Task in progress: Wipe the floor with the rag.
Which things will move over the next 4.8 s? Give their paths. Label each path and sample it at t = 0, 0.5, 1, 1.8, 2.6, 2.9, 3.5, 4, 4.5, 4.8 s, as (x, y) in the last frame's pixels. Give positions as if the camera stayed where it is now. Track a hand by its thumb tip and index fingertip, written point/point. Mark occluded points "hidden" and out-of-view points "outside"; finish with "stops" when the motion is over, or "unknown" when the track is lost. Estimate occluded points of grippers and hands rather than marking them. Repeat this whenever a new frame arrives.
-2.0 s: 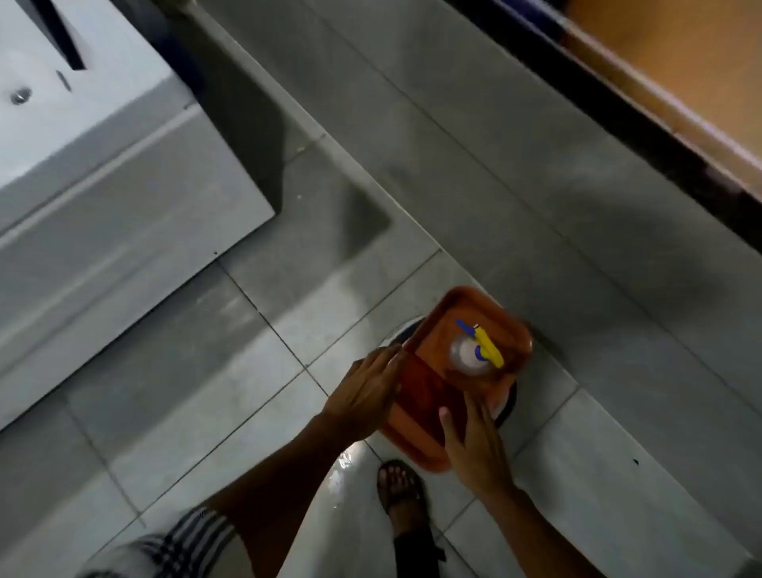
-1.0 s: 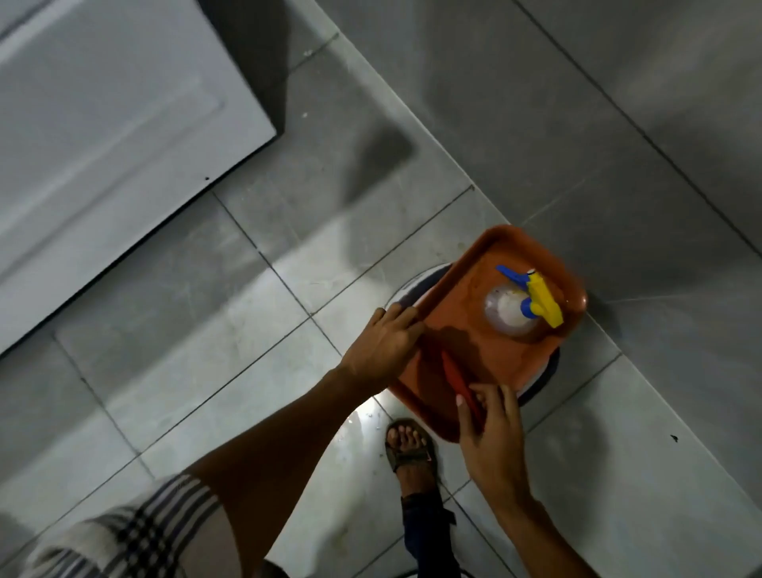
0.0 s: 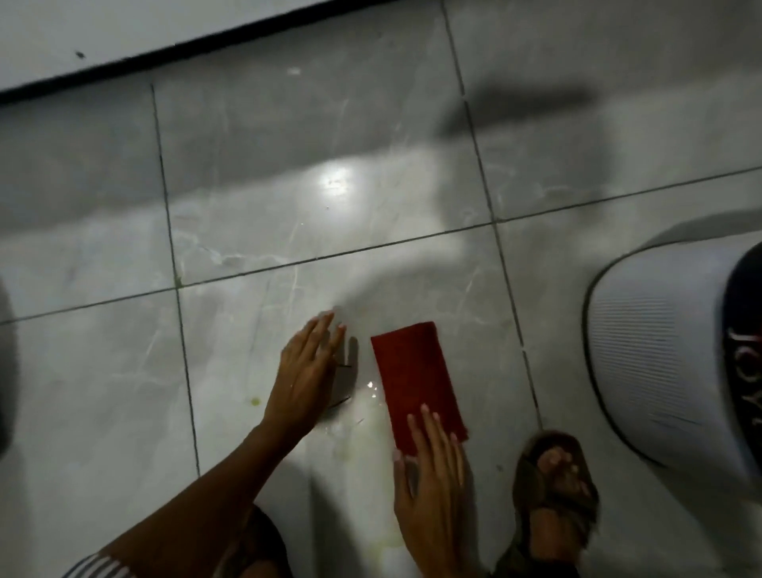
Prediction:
red rag: (418, 387) (410, 383) (389, 465) (410, 408) (398, 377) (368, 448) (421, 382) (435, 521) (378, 405) (422, 495)
left hand: (332, 365)/(336, 328) (272, 380)/(250, 354) (267, 398)/(250, 372) (286, 399)/(271, 366) (281, 400)/(270, 367) stops
right hand: (396, 452)/(409, 416) (379, 384)/(394, 343) (358, 467)/(372, 423) (380, 401)/(402, 365) (361, 369)/(392, 334) (338, 453)/(343, 410) (394, 380)/(410, 341) (406, 510)/(426, 470) (349, 404)/(365, 365) (394, 496)/(403, 451)

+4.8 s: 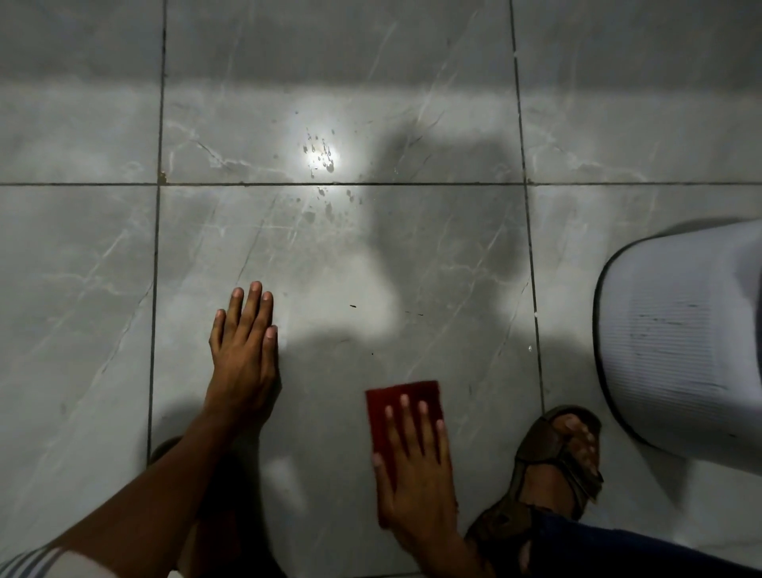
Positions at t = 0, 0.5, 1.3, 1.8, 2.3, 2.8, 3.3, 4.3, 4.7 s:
red rag: (411, 453) (358, 379) (378, 365) (354, 327) (476, 350) (385, 399) (369, 325) (373, 392) (369, 385)
left hand: (267, 332)/(263, 293) (268, 330)/(263, 291) (268, 331)/(263, 292) (266, 330)/(264, 291) (268, 331)/(264, 293) (271, 332)/(265, 292) (272, 332)/(263, 293) (273, 333)/(264, 293) (299, 341)/(293, 310)
right hand: (381, 451)/(397, 404) (325, 383)/(336, 335) (344, 368)/(349, 323) (313, 331)/(324, 286) (442, 330)/(478, 302) (351, 402)/(357, 358) (331, 320)/(344, 278) (338, 407)/(337, 363) (356, 418)/(364, 379)

